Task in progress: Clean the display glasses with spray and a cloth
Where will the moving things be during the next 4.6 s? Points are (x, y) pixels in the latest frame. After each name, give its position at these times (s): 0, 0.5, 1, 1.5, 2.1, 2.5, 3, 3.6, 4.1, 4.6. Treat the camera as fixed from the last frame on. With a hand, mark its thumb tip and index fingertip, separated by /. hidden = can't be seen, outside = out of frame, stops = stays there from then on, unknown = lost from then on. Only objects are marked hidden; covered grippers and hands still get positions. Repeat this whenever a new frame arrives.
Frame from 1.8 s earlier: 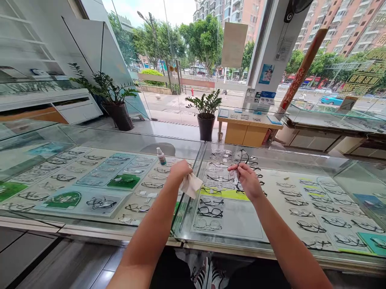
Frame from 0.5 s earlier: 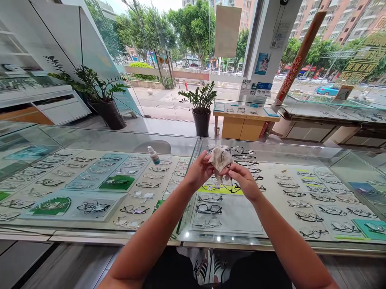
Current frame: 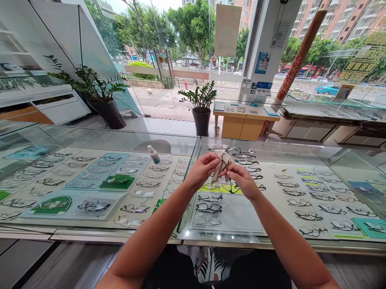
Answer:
beige cleaning cloth: (221, 164) (218, 165) (222, 167) (235, 170) (233, 168) (233, 169) (232, 166) (231, 167) (230, 165) (228, 166)
left hand: (220, 161)/(217, 162) (219, 157)/(221, 160) (224, 165)/(224, 164) (222, 163)/(222, 169) (225, 177)/(226, 171) (221, 162)/(220, 171) (224, 165)/(222, 167) (225, 167)/(221, 167) (225, 173)/(224, 166) (222, 172)/(224, 167)
right hand: (227, 172)/(223, 177) (225, 174)/(223, 179) (223, 177)/(219, 182) (223, 176)/(218, 185) (225, 176)/(223, 184) (225, 175)/(221, 184) (224, 175)/(221, 181) (224, 175)/(221, 182) (226, 173)/(223, 181) (227, 172)/(225, 182)

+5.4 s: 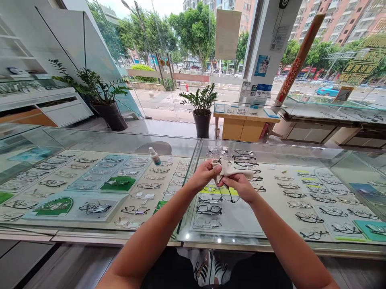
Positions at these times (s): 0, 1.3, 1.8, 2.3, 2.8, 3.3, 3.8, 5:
black-framed eyeglasses: (224, 175) (224, 175) (231, 170) (237, 164) (235, 164) (241, 161) (251, 157) (235, 165)
beige cleaning cloth: (230, 169) (230, 169) (221, 165) (228, 186) (227, 178) (226, 177) (214, 158) (226, 181)
left hand: (223, 168)/(222, 170) (223, 169)/(223, 171) (212, 154)/(219, 156) (231, 173)/(227, 185) (225, 167)/(225, 178) (221, 167)/(223, 176) (198, 147)/(204, 148) (233, 175)/(229, 183)
right hand: (222, 179)/(218, 186) (224, 178)/(219, 185) (233, 173)/(228, 182) (240, 165)/(233, 171) (236, 165)/(231, 166) (243, 161)/(239, 164) (255, 156)/(250, 157) (234, 166)/(230, 169)

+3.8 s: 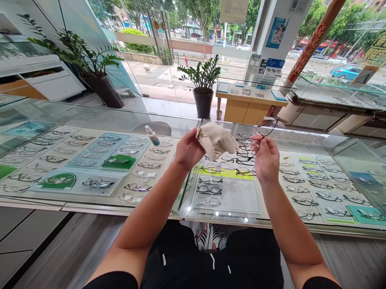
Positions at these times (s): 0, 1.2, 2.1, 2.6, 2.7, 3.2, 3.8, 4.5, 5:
black-framed eyeglasses: (258, 141) (239, 148) stops
beige cleaning cloth: (216, 140) (228, 165) (226, 160) (227, 163) (227, 166) (228, 162) (229, 160) (230, 164) (234, 164)
left hand: (198, 127)/(205, 129) (237, 160)/(232, 167) (235, 158)/(235, 154) (234, 153)/(235, 156) (233, 153)/(233, 161) (236, 159)/(236, 153) (236, 160)/(237, 153) (234, 157)/(235, 153) (236, 162)/(237, 153)
right hand: (263, 140)/(256, 140) (239, 150)/(233, 153) (237, 155)/(228, 148) (236, 153)/(230, 155) (238, 152)/(232, 154) (237, 152)/(237, 152) (237, 153)/(235, 152) (235, 156)/(234, 154) (238, 153)/(237, 153)

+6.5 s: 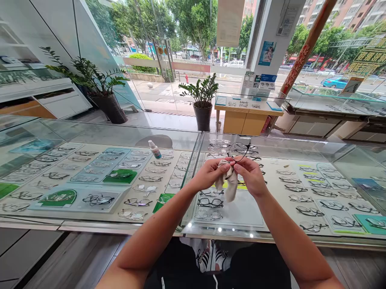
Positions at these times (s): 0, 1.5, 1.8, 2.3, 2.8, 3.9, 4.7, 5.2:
black-framed eyeglasses: (236, 160) (236, 160) (239, 158) (263, 149) (241, 158) (227, 154) (243, 102) (235, 104)
beige cleaning cloth: (229, 181) (225, 188) (236, 176) (218, 173) (210, 189) (209, 160) (208, 111) (204, 114)
left hand: (231, 166)/(234, 168) (233, 165)/(230, 174) (230, 161)/(228, 170) (223, 156)/(215, 160) (232, 163)/(230, 171) (226, 166)/(216, 146) (230, 115)/(213, 89) (227, 114)/(205, 92)
right hand: (234, 165)/(232, 164) (234, 165)/(232, 165) (242, 159)/(241, 157) (272, 146)/(272, 147) (248, 158)/(246, 159) (236, 156)/(236, 158) (254, 118)/(272, 94) (252, 118)/(265, 96)

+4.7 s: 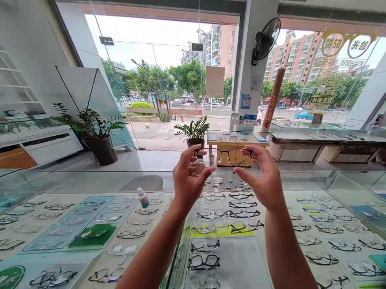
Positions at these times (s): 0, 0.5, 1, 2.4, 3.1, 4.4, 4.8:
right hand: (234, 169)/(245, 149) (233, 168)/(241, 150) (232, 167)/(236, 152) (235, 164)/(241, 148) (233, 164)/(238, 151) (236, 164)/(241, 146) (234, 164)/(239, 149)

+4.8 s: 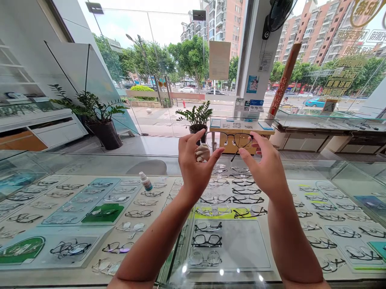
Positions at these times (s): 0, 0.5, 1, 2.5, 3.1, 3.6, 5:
beige cleaning cloth: (203, 153) (203, 150) (204, 152) (196, 155) (198, 154) (200, 153) (211, 162)
left hand: (223, 149)/(207, 131) (221, 147)/(207, 132) (222, 146)/(209, 133) (219, 149)/(196, 131) (223, 150)/(201, 129) (223, 151)/(204, 129) (231, 155)/(225, 160)
right hand: (241, 149)/(248, 132) (243, 147)/(251, 129) (240, 148)/(250, 127) (260, 140)/(255, 130) (263, 140)/(253, 135) (262, 142)/(254, 134) (239, 149)/(235, 152)

